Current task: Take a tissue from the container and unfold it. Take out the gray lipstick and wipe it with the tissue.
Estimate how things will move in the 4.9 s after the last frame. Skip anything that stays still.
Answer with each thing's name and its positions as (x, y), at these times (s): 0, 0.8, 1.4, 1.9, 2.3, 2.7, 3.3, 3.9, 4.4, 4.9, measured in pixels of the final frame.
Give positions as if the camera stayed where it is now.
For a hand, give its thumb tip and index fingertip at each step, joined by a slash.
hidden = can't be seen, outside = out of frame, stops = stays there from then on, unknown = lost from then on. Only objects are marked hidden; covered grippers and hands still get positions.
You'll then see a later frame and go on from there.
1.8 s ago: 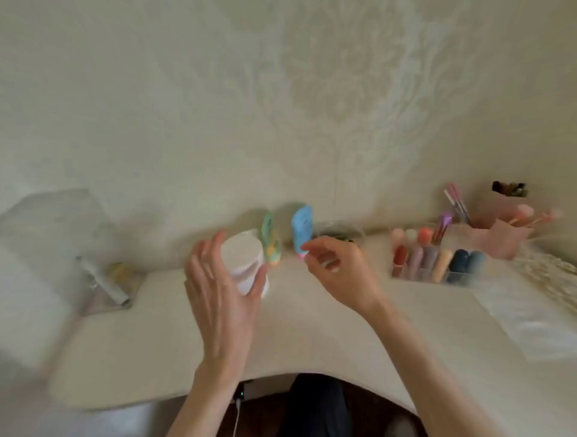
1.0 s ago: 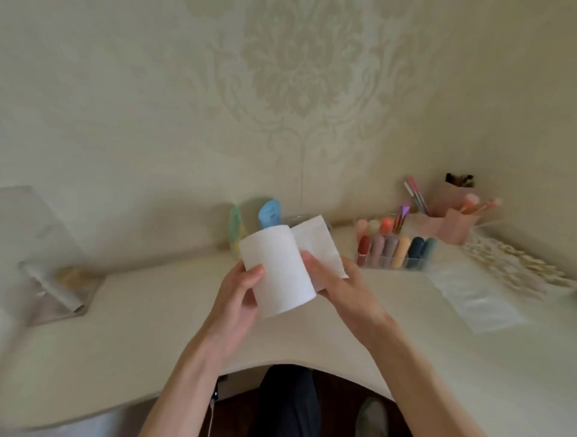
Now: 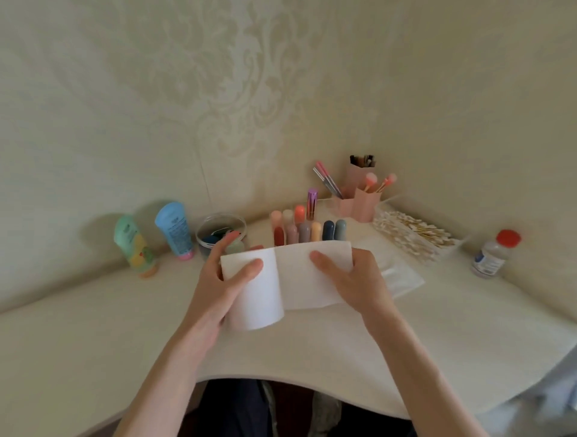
white tissue roll: (253, 288) (218, 279) (180, 283) (94, 293) stops
white tissue sheet: (314, 274) (308, 283) (307, 293) stops
gray lipstick with red tip: (340, 232) (340, 232) (340, 232) (340, 232) (340, 232) (340, 232) (340, 232) (342, 231) (294, 254) (283, 260)
gray lipstick cap: (341, 226) (341, 226) (341, 226) (341, 226) (341, 226) (341, 226) (341, 226) (343, 223) (293, 242) (272, 249)
left hand: (268, 264)/(243, 231) (248, 274)/(210, 234) (215, 283)/(166, 238) (129, 292)/(53, 263) (107, 298)/(68, 277) (264, 290)/(273, 274) (312, 300)/(323, 292) (296, 286)/(312, 274) (289, 257)/(284, 237) (276, 255)/(271, 244)
right hand: (314, 253)/(319, 262) (316, 268)/(328, 261) (299, 288)/(297, 284) (213, 293)/(207, 286) (218, 290)/(212, 283) (307, 275)/(303, 268) (350, 268)/(345, 257) (340, 230)/(344, 223) (292, 255)/(290, 237) (348, 249)/(346, 234)

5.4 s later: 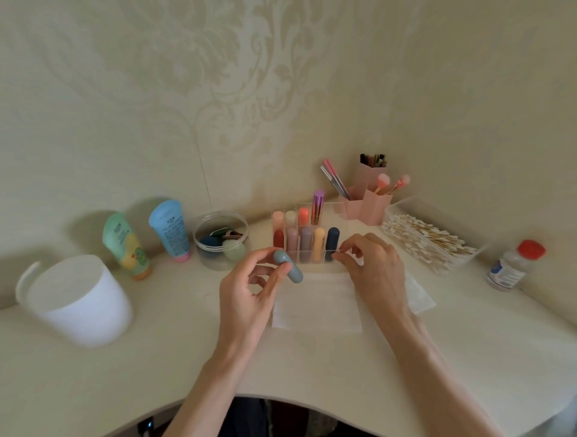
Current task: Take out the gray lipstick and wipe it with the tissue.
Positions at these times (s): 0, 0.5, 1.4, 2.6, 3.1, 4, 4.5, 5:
gray lipstick with red tip: (293, 272) (294, 274) (313, 265) (309, 258) (300, 267) (292, 267) (294, 269) (287, 266)
gray lipstick cap: (281, 259) (282, 260) (256, 253) (248, 273) stops
left hand: (285, 265)/(281, 255) (286, 267)/(281, 254) (260, 260)/(253, 250) (313, 317)/(310, 309) (296, 268)/(293, 259) (282, 258)/(288, 256) (282, 263)/(288, 260) (280, 263)/(288, 260)
right hand: (338, 255)/(345, 252) (341, 257)/(348, 255) (309, 277)/(314, 258) (304, 269)/(308, 259) (297, 281)/(299, 263) (298, 275)/(291, 266) (295, 280)/(294, 272) (298, 273)/(294, 277)

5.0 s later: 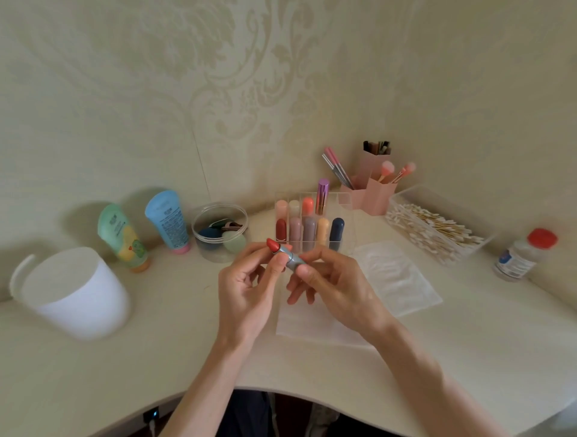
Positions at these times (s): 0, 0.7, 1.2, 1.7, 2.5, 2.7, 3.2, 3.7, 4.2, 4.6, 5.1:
white tissue sheet: (316, 317) (316, 317) (316, 317) (316, 317) (316, 317) (316, 317) (335, 317) (354, 292) (338, 280) (340, 298) (326, 306)
gray lipstick with red tip: (288, 257) (298, 255) (312, 247) (312, 249) (312, 251) (313, 252) (313, 252) (313, 250) (310, 257) (304, 256) (309, 256)
left hand: (281, 254)/(289, 251) (296, 261)/(296, 251) (284, 264)/(294, 248) (287, 269)/(300, 258) (296, 279)/(311, 272) (313, 294)/(322, 286) (302, 269)/(297, 248) (318, 264)/(310, 259) (317, 279)/(315, 273) (308, 278)/(314, 267) (308, 278)/(316, 273)
right hand: (299, 264)/(295, 268) (301, 269)/(302, 254) (311, 264)/(315, 253) (313, 262)/(317, 252) (314, 263)/(324, 249) (325, 270)/(325, 258) (313, 313)/(313, 295) (348, 285)/(341, 283) (333, 258)/(326, 256) (329, 258)/(311, 258) (316, 272)/(313, 258)

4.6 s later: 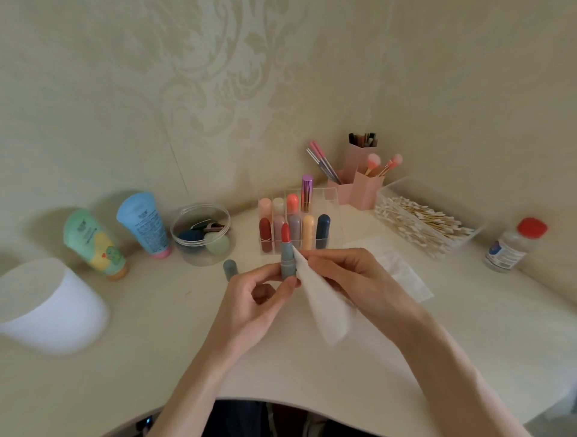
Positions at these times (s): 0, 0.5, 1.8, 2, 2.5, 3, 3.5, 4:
white tissue sheet: (325, 300) (310, 309) (304, 253) (305, 253) (298, 256) (295, 259) stops
left hand: (293, 279)/(299, 267) (293, 279)/(302, 273) (297, 283)/(308, 282) (300, 283)/(309, 286) (290, 278)/(303, 282) (298, 281)/(289, 275) stops
right hand: (314, 257)/(295, 258) (300, 272)/(298, 258) (294, 265)/(294, 273) (295, 263)/(295, 264) (296, 263)/(290, 278) (295, 259)/(288, 268) (293, 266)/(288, 273) (292, 263)/(288, 270)

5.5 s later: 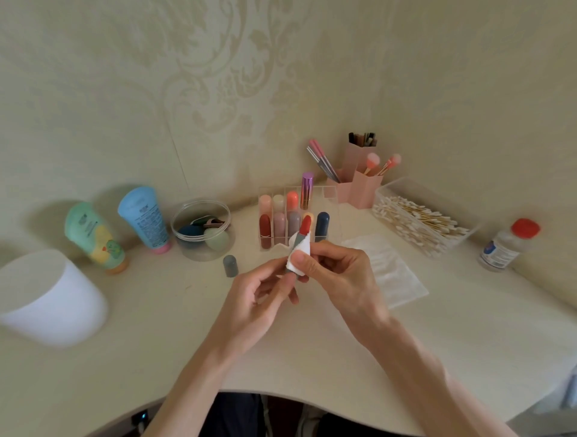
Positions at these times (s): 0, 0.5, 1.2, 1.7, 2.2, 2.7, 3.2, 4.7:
white tissue sheet: (298, 253) (301, 253) (294, 257) (295, 257) (294, 257) (293, 258) (295, 255) (333, 244)
gray lipstick with red tip: (300, 243) (301, 245) (296, 250) (296, 248) (295, 247) (293, 249) (294, 247) (279, 256)
left hand: (296, 278)/(303, 264) (294, 272)/(299, 251) (302, 284)/(290, 270) (291, 274)/(304, 269) (292, 280)/(290, 270) (294, 280)/(283, 270) (299, 283)/(293, 257) (289, 277)/(286, 265)
right hand: (297, 257)/(293, 260) (296, 255)/(292, 254) (292, 258)/(290, 258) (293, 262)/(290, 259) (291, 259)/(287, 262) (289, 262)/(287, 263) (292, 258)/(289, 256) (345, 225)/(337, 233)

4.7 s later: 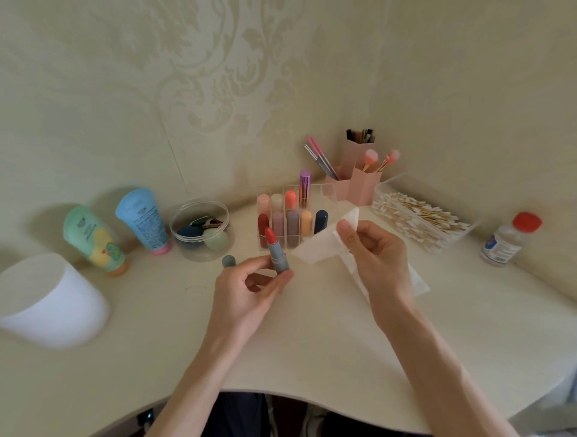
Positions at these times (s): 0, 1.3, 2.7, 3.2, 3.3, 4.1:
white tissue sheet: (332, 241) (342, 269) (291, 299) (280, 290) (278, 292) (257, 320)
gray lipstick cap: (229, 261) (229, 261) (226, 263) (237, 271) (237, 272) (247, 276)
left hand: (289, 275)/(285, 263) (295, 258)/(283, 264) (232, 266)/(228, 254) (247, 276)/(245, 265) (246, 277)/(244, 265) (243, 274)/(253, 279)
right hand: (344, 222)/(336, 230) (347, 245)/(337, 255) (281, 275)/(280, 274) (267, 279)/(263, 266) (265, 281)/(259, 267) (266, 280)/(264, 275)

